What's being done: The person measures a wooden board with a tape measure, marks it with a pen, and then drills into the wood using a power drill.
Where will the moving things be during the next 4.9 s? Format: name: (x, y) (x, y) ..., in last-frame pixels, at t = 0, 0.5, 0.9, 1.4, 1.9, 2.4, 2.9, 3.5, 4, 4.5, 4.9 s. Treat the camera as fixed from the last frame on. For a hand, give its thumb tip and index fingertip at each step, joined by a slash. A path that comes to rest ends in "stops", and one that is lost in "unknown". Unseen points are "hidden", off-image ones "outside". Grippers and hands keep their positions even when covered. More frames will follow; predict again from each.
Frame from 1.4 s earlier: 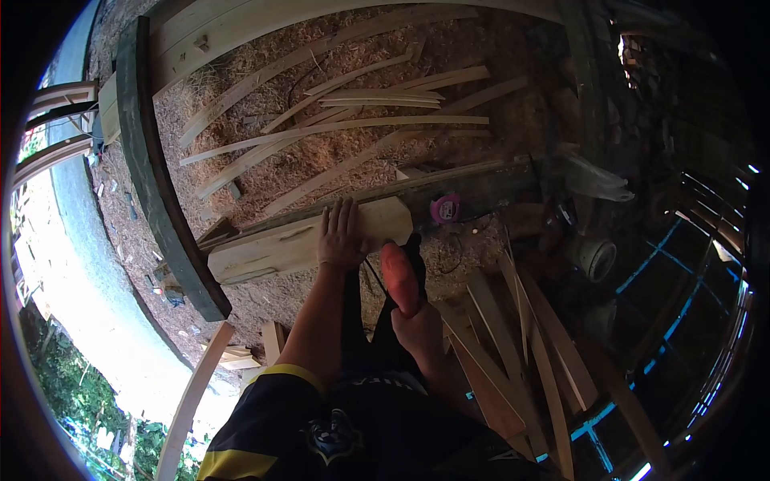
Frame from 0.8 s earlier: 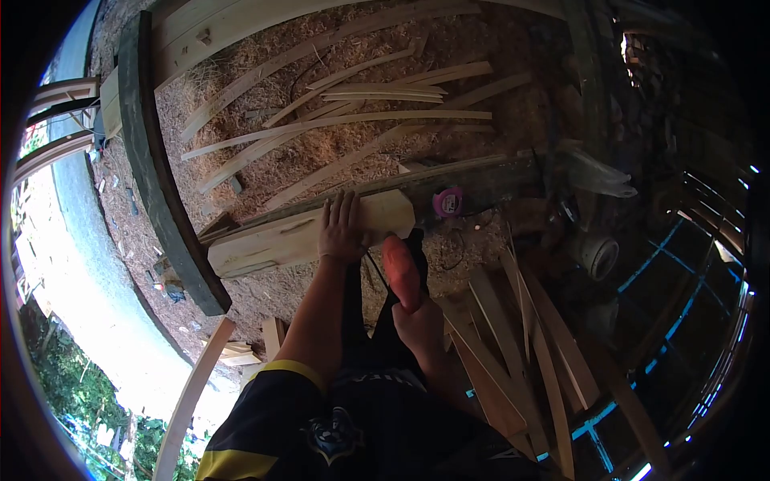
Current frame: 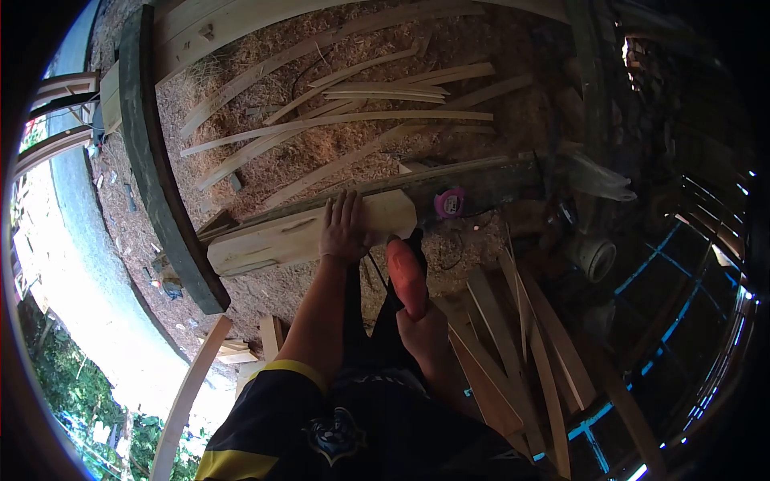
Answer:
right hand: (404, 310)/(409, 298) (399, 301)/(405, 295) (399, 298)/(405, 294) (398, 296)/(404, 291) (398, 299)/(405, 293) (406, 314)/(410, 305) (399, 302)/(404, 296) (399, 303)/(405, 295) (401, 304)/(406, 298) (400, 303)/(407, 296) (404, 309)/(409, 301)

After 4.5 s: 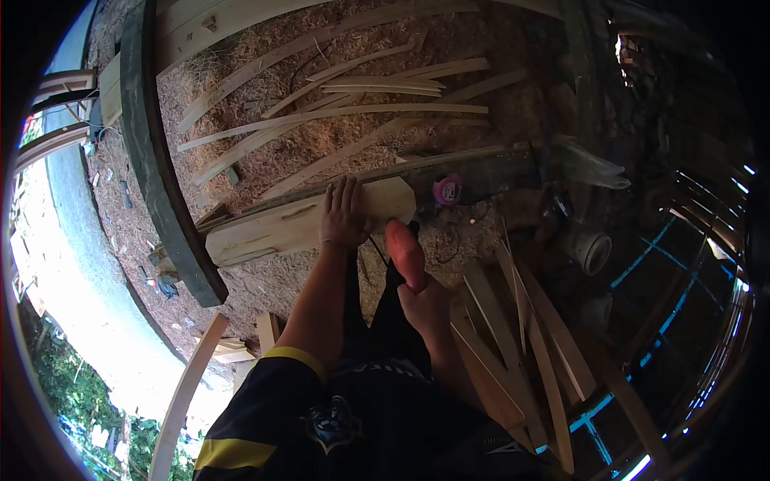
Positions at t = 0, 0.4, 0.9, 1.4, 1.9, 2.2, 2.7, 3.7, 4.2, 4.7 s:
orange power drill: (404, 253) (409, 257) (404, 252) (414, 267) (454, 305) (455, 302) (468, 294) (464, 282) (458, 283) (455, 277)
pale wooden board with cut corners: (310, 224) (309, 223) (308, 224) (307, 227) (307, 232) (310, 230) (318, 227) (330, 236) (328, 232) (327, 218)
left hand: (370, 218)/(357, 181) (370, 219)/(357, 181) (370, 218)/(357, 182) (367, 223)/(357, 182) (377, 270)/(368, 219) (377, 266)/(370, 206) (377, 266)/(386, 233) (381, 239)/(381, 205) (380, 235)/(380, 200) (379, 218)/(373, 181)
right hand: (403, 285)/(409, 279) (406, 290)/(411, 284) (401, 282)/(407, 275) (411, 302)/(414, 301) (441, 343)/(440, 336) (442, 339)/(442, 333) (459, 328)/(460, 324) (456, 315)/(454, 313) (451, 317)/(449, 312) (449, 311)/(449, 310)

